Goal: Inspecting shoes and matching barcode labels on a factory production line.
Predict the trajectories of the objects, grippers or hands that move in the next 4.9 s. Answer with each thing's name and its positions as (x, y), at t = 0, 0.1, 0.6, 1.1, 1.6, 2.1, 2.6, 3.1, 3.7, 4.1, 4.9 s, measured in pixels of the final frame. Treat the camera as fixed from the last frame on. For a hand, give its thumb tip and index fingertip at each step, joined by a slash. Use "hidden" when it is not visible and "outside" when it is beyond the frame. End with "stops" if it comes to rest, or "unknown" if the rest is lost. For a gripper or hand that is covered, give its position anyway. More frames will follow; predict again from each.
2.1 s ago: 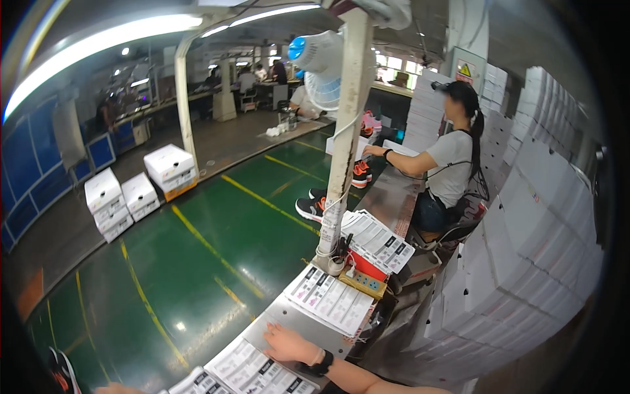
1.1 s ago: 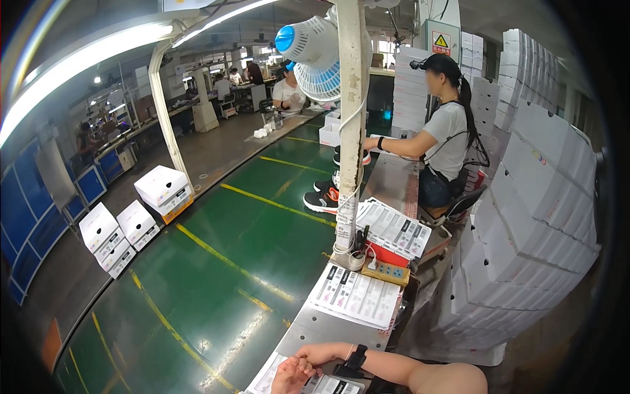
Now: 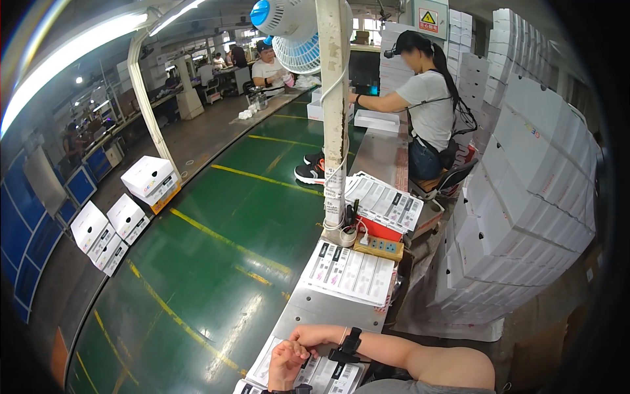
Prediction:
left hand: (286, 350)/(291, 350) (286, 350)/(292, 349) (276, 339)/(284, 351) (279, 344)/(288, 351) (290, 352)/(292, 354) (291, 352)/(292, 352) (287, 345)/(293, 344) (289, 345)/(290, 347) (285, 338)/(295, 346) (287, 340)/(295, 347) (291, 338)/(301, 335)
right hand: (297, 348)/(291, 353) (297, 348)/(292, 353) (294, 348)/(293, 353) (291, 348)/(293, 353) (297, 348)/(293, 353) (295, 347)/(295, 352) (292, 344)/(294, 350) (292, 346)/(293, 352) (288, 345)/(293, 352) (289, 345)/(296, 353) (300, 344)/(304, 347)

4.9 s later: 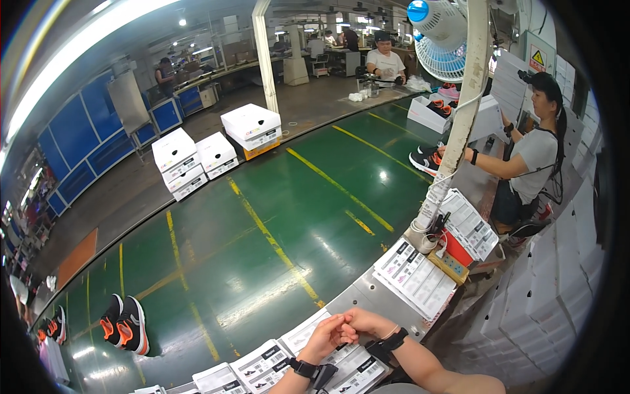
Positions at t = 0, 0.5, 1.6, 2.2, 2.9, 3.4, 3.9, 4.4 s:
right hand: (343, 328)/(346, 332) (342, 325)/(346, 331) (338, 325)/(339, 330) stops

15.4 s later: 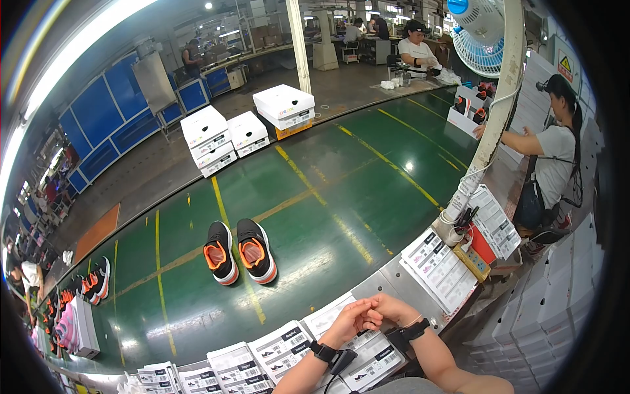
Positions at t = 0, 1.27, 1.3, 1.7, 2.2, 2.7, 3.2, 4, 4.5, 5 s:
black and orange sneaker: (220, 253) (220, 253) (220, 253) (220, 253) (220, 253) (220, 253) (220, 253) (286, 312) (329, 348) (323, 340)
black and orange sneaker: (256, 251) (256, 251) (256, 251) (256, 251) (256, 251) (256, 251) (256, 244) (310, 317) (356, 339) (334, 329)
right hand: (367, 314)/(368, 315) (366, 314)/(368, 314) (366, 314)/(368, 314) (367, 314)/(370, 314) (366, 313)/(370, 314) (364, 310)/(366, 313) (286, 254)/(271, 232) (309, 294)/(318, 278) (386, 369)/(388, 356) (359, 322)/(357, 317)

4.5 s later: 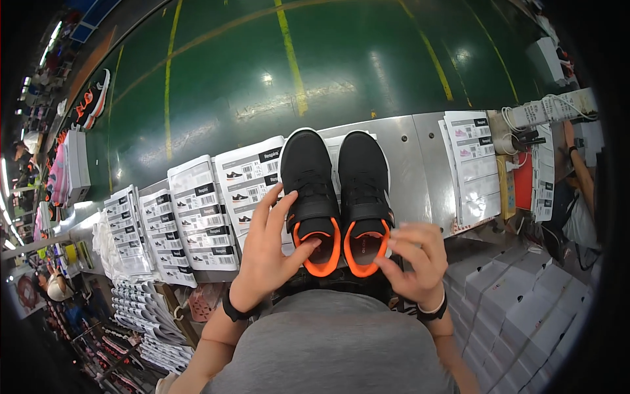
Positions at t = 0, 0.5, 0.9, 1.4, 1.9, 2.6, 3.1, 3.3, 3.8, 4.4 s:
black and orange sneaker: (311, 202) (307, 200) (309, 180) (314, 189) (315, 205) (293, 185) (273, 82) (296, 68) (313, 58) (313, 58)
black and orange sneaker: (365, 202) (342, 164) (345, 133) (356, 176) (362, 194) (403, 183) (410, 84) (355, 52) (365, 59) (365, 59)
left hand: (311, 239)/(294, 195) (313, 188)/(311, 170) (325, 150)/(317, 151) (314, 230)/(313, 216) (305, 228)/(312, 175) (321, 172)/(317, 127) (273, 104)/(287, 84) (310, 65)/(307, 51) (331, 211)/(318, 207) (334, 216)/(319, 213)
right hand: (375, 260)/(387, 245) (372, 171)/(373, 161) (365, 142)/(367, 148) (364, 229)/(365, 217) (387, 219)/(376, 171) (457, 217)/(463, 170) (463, 124)/(455, 106) (410, 60)/(407, 44) (392, 191)/(394, 177) (385, 199)/(393, 185)

